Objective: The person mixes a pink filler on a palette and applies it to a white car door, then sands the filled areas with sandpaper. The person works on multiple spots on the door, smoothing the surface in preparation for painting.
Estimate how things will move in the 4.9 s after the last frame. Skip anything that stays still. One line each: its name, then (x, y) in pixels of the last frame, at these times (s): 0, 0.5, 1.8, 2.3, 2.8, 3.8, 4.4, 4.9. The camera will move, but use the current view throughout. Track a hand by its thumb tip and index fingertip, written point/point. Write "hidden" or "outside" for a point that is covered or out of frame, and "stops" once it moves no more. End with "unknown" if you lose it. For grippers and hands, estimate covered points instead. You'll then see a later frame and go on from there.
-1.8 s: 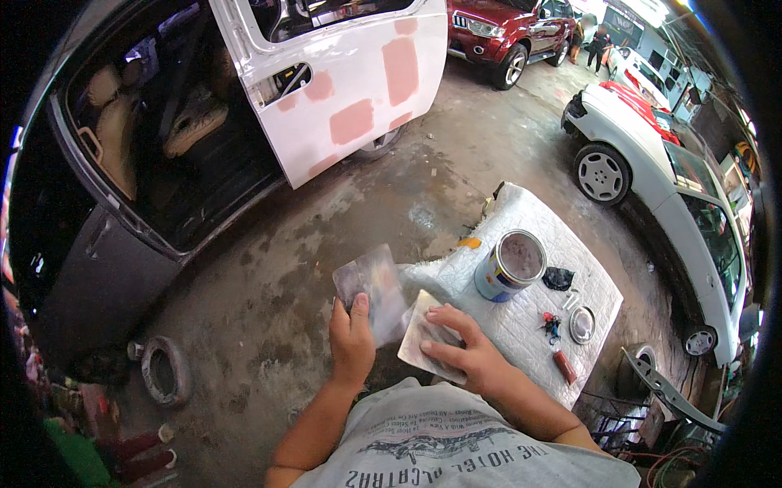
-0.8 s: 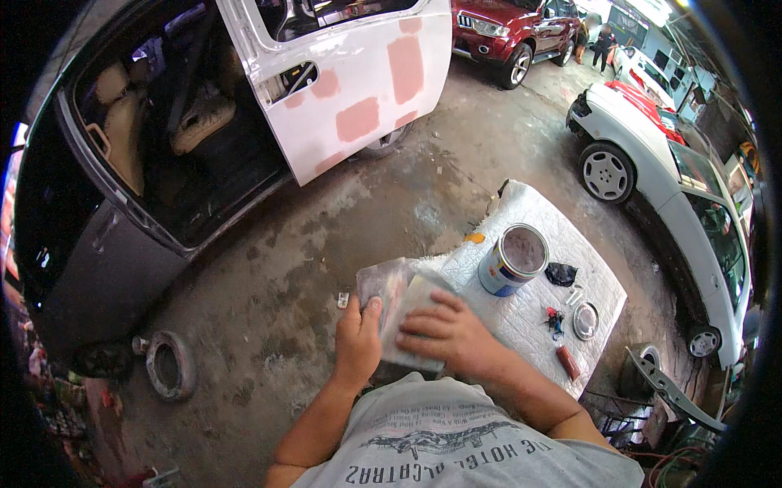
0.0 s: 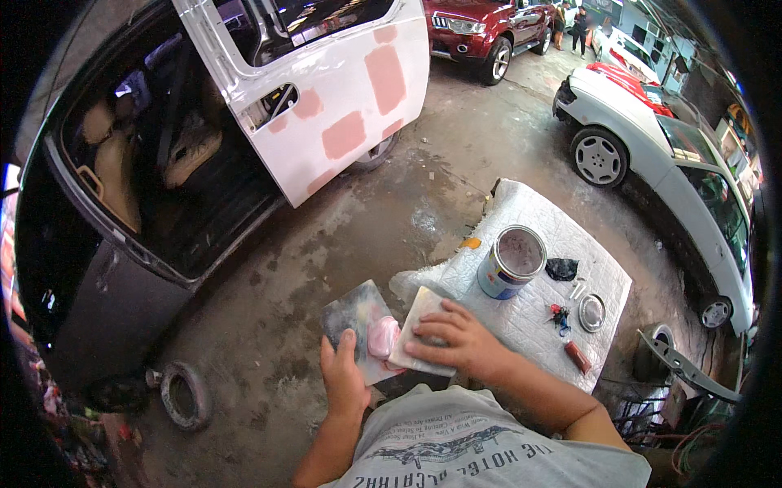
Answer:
dark stained metal mixing palette: (364, 331) (372, 318) (375, 347) (348, 314) (357, 334) (290, 325) (265, 337) (270, 327)
pale rectangular filler spreader: (429, 332) (417, 327) (418, 314) (406, 356) (414, 332) (310, 364) (292, 331) (300, 367)
left hand: (348, 332)/(348, 319) (365, 328)/(366, 314) (359, 337)/(361, 322) (340, 324)/(339, 311) (341, 336)/(340, 322) (275, 327)/(283, 316) (247, 337)/(253, 325) (260, 333)/(267, 325)
right hand: (446, 347)/(416, 338) (428, 358)/(398, 348) (435, 345)/(405, 339) (423, 381)/(394, 377) (431, 352)/(400, 344) (327, 382)/(294, 368) (317, 356)/(281, 345) (312, 388)/(285, 378)

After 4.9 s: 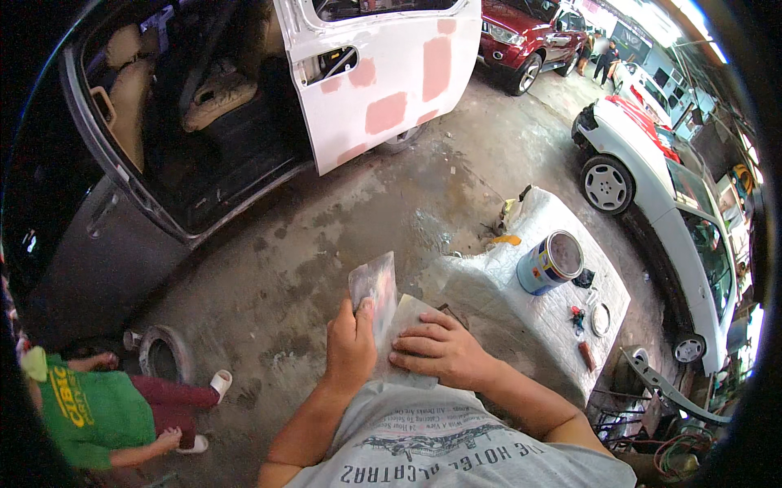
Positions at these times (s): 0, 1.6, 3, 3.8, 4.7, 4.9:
dark stained metal mixing palette: (375, 296) (369, 282) (370, 287) (372, 309) (366, 289) (366, 304)
pale rectangular filler spreader: (412, 343) (412, 347) (429, 339) (422, 316) (429, 341) (417, 339)
left hand: (365, 303)/(365, 294) (362, 298)/(352, 269) (362, 297)/(363, 287) (359, 308)/(363, 296) (346, 290)/(348, 280) (355, 311)/(359, 298)
right hand: (423, 366)/(394, 356) (428, 369)/(404, 359) (440, 366)/(417, 355) (446, 342)/(418, 328) (427, 375)/(407, 354) (414, 369)/(393, 354)

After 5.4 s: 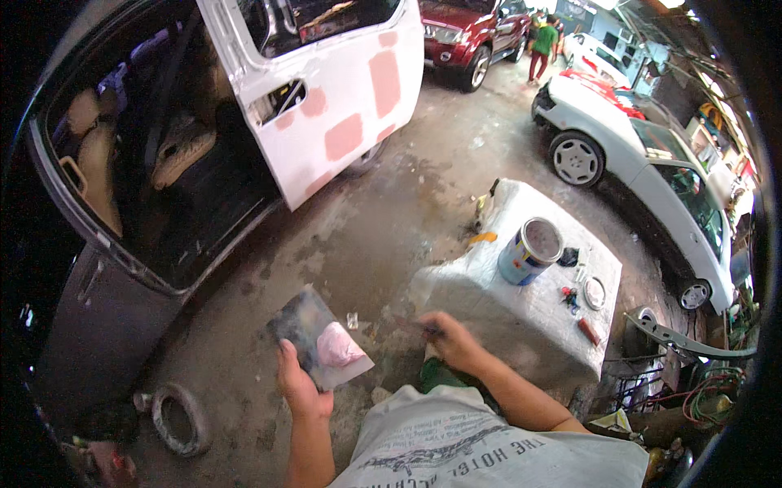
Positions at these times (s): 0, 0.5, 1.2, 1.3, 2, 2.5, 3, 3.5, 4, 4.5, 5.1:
dark stained metal mixing palette: (318, 338) (365, 381) (357, 319) (354, 303) (343, 235) (341, 243) (330, 204) (338, 241) (330, 225) (323, 198) (327, 228)
pale rectangular filler spreader: (413, 326) (395, 330) (412, 302) (410, 301) (372, 236) (386, 207) (366, 250) (386, 237) (375, 219) (354, 245) (366, 222)
left hand: (285, 343)/(296, 330) (345, 373)/(353, 364) (338, 312)/(346, 307) (338, 293)/(343, 288) (328, 232)/(337, 230) (322, 229)/(329, 229) (318, 202)/(319, 208) (321, 233)/(325, 229) (322, 221)/(326, 219) (314, 198)/(316, 199) (313, 223)/(317, 219)
right hand: (425, 339)/(418, 323) (406, 313)/(402, 311) (418, 292)/(417, 289) (422, 291)/(417, 285) (369, 266)/(366, 228) (389, 236)/(368, 213) (371, 273)/(351, 258) (388, 260)/(369, 238) (380, 244)/(358, 230) (362, 268)/(342, 256) (383, 245)/(357, 226)

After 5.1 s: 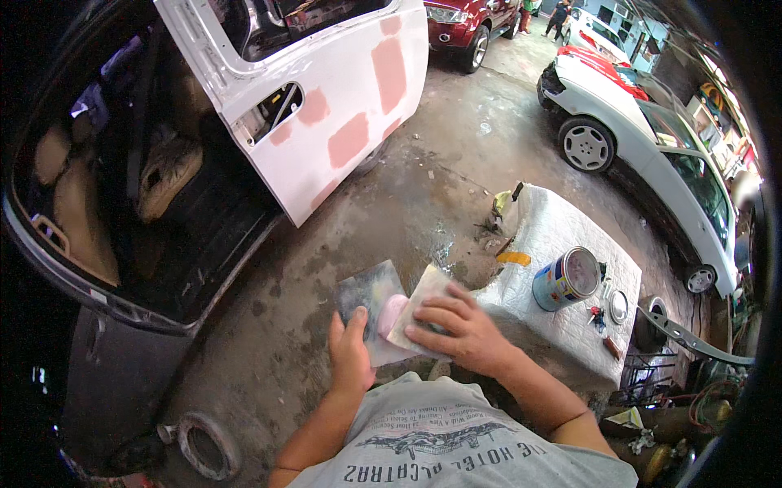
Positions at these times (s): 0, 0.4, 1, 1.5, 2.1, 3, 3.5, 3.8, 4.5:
dark stained metal mixing palette: (375, 312) (397, 330) (374, 300) (376, 318) (371, 294) (369, 308) (365, 285) (381, 312) (400, 326)
pale rectangular filler spreader: (428, 311) (440, 295) (423, 338) (450, 298) (422, 339) (427, 317) (423, 340) (428, 324) (449, 293)
left hand: (358, 311)/(358, 298) (381, 315)/(384, 304) (362, 300)/(365, 288) (357, 312)/(358, 297) (362, 302)/(360, 295) (359, 307)/(361, 293) (355, 296)/(354, 284) (366, 307)/(369, 293) (383, 313)/(385, 299)
right hand: (447, 334)/(420, 323) (448, 334)/(423, 323) (431, 365)/(407, 349) (453, 335)/(424, 327) (434, 366)/(410, 358) (446, 347)/(418, 335) (439, 368)/(413, 359) (436, 345)/(417, 327) (458, 329)/(436, 315)

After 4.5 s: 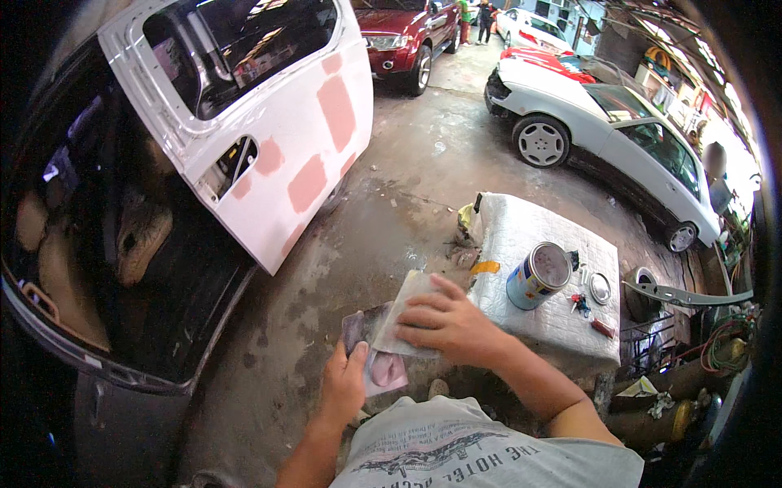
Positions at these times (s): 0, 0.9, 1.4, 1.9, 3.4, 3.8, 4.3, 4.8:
dark stained metal mixing palette: (373, 351) (361, 346) (360, 343) (335, 316) (343, 321) (360, 349) (340, 344) (300, 348)
pale rectangular filler spreader: (411, 314) (427, 315) (421, 317) (405, 358) (403, 362) (410, 348) (420, 345) (328, 374)
left hand: (354, 342)/(355, 329) (339, 342)/(338, 331) (346, 339)/(347, 324) (328, 329)/(326, 319) (336, 333)/(329, 314) (340, 345)/(344, 336) (322, 345)/(329, 339) (286, 348)/(292, 338)
right hand: (426, 345)/(402, 335) (431, 343)/(406, 331) (430, 346)/(403, 339) (420, 384)/(396, 378) (421, 384)/(396, 376) (422, 367)/(395, 352) (428, 358)/(425, 333) (340, 395)/(311, 372)

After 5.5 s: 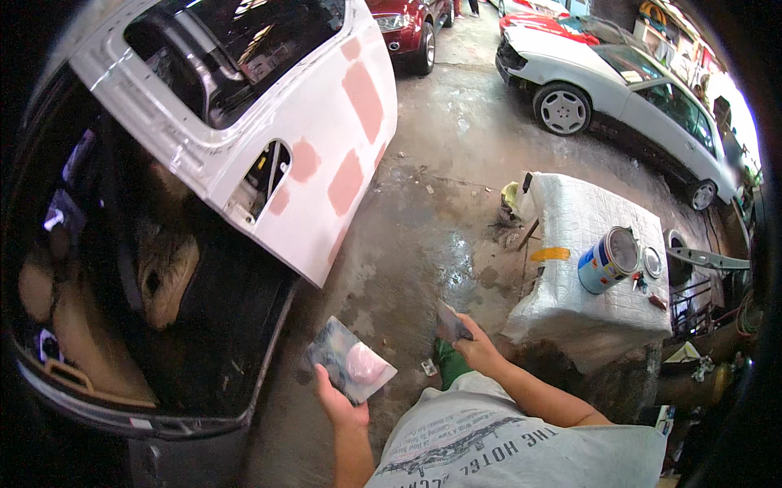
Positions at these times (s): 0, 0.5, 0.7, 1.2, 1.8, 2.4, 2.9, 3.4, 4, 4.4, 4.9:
dark stained metal mixing palette: (349, 360) (352, 238) (354, 206) (336, 122) (339, 168) (394, 197) (384, 212) (386, 211) (385, 211) (385, 212) (359, 220)
pale rectangular filler spreader: (452, 325) (454, 215) (447, 170) (371, 120) (375, 149) (380, 178) (356, 179) (356, 181) (351, 176) (361, 189) (354, 185)
left hand: (313, 365)/(328, 349) (328, 233)/(336, 232) (335, 199)/(337, 203) (331, 122)/(324, 126) (332, 167)/(325, 171) (387, 199)/(391, 199) (380, 215)/(379, 214) (385, 212)/(381, 213) (382, 212)/(379, 212) (382, 214)/(375, 213) (354, 220)/(347, 224)
right hand: (455, 345)/(449, 318) (453, 220)/(450, 212) (445, 180)/(440, 163) (382, 131)/(363, 125) (389, 135)/(374, 148) (387, 179)/(377, 176) (361, 196)/(354, 183) (361, 198)/(353, 184) (356, 193)/(349, 179) (364, 204)/(356, 191) (359, 201)/(352, 189)

